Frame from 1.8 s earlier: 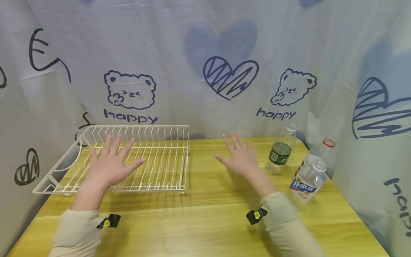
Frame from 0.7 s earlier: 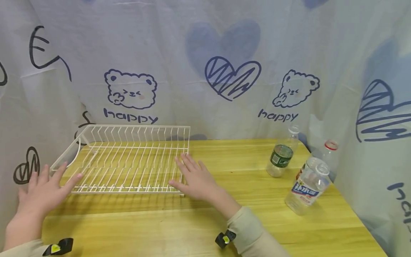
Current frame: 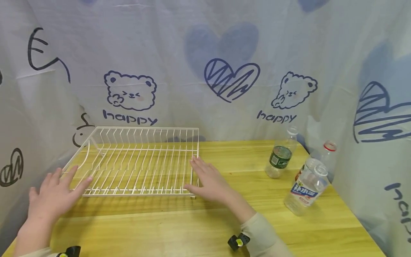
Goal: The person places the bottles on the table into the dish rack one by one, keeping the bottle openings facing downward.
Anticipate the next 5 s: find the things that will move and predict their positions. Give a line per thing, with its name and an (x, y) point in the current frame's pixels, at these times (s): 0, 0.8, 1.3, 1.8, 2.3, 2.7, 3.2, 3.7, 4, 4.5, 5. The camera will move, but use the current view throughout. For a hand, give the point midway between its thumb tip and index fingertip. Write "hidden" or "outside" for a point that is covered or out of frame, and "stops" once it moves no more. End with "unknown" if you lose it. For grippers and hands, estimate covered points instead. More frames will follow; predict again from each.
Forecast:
white wire dish rack: (138, 162) (169, 161) (186, 160) (192, 159) stops
clear bottle with blue and white label: (307, 188) (307, 188) (307, 188) (307, 188) (307, 188) (307, 188) (307, 188) (307, 188) (307, 188) (305, 188) (297, 186)
left hand: (88, 169) (117, 173) (139, 174) (147, 173) (148, 174) unknown
right hand: (187, 170) (220, 169) (238, 166) (249, 161) (288, 155) (310, 166) (306, 189) (300, 201) (298, 199) (294, 197) (295, 196)

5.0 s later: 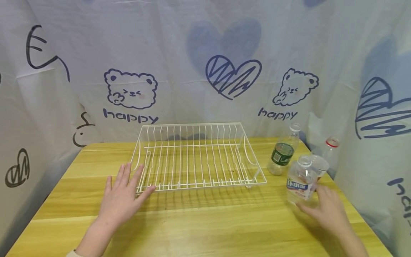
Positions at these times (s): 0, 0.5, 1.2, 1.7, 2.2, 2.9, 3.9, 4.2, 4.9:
clear bottle with blue and white label: (301, 182) (291, 170) (261, 151) (236, 150) (220, 154) (211, 155) (197, 135) (199, 139) (206, 141)
right hand: (297, 193) (294, 183) (273, 158) (256, 151) (241, 153) (233, 154) (217, 141) (213, 138) (213, 136)

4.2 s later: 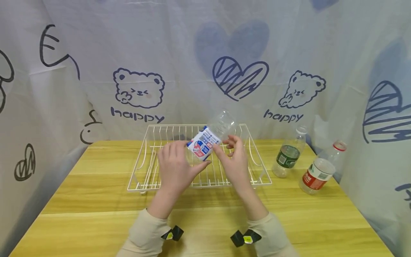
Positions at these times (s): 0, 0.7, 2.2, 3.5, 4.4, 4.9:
clear bottle with blue and white label: (205, 140) (212, 141) (184, 118) (173, 137) stops
left hand: (198, 152) (203, 155) (155, 169) unknown
right hand: (218, 139) (218, 137) (186, 114) (177, 129) stops

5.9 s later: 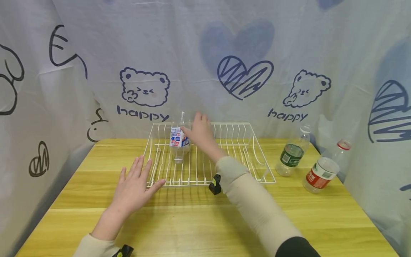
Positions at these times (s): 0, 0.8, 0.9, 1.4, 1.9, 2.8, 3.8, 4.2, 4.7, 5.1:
clear bottle with red and white label: (326, 168) (326, 168) (326, 168) (326, 168) (326, 168) (326, 168) (324, 167) (329, 165) (323, 161) (303, 160)
right hand: (189, 122) (227, 135) (234, 138) (266, 157) (298, 171) (316, 179) (305, 176) (315, 176) (320, 172) (312, 165)

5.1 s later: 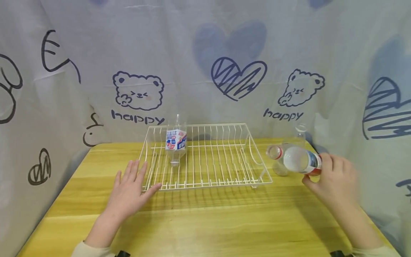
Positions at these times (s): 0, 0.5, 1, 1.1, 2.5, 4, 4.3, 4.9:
clear bottle with red and white label: (299, 160) (268, 156) (242, 160) (236, 160) (210, 139) (219, 137) (221, 132) (215, 124)
left hand: (154, 169) (170, 161) (202, 160) (205, 161) (193, 152) (195, 157) (183, 159) (160, 160)
right hand: (308, 164) (283, 157) (261, 156) (257, 155) (244, 139) (230, 123) (228, 118) (217, 109)

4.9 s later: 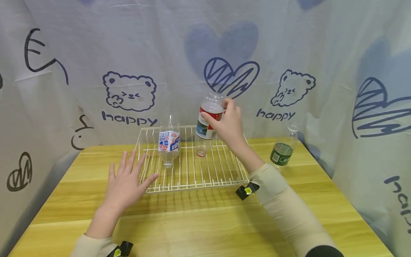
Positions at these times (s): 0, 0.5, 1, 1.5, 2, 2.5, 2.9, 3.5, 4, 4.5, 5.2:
clear bottle with red and white label: (208, 124) (201, 123) (197, 129) (196, 132) stops
right hand: (211, 109) (201, 105) (197, 108) (197, 111) (196, 111) (196, 116) (195, 118) (194, 118) (198, 115) (215, 118) (247, 136)

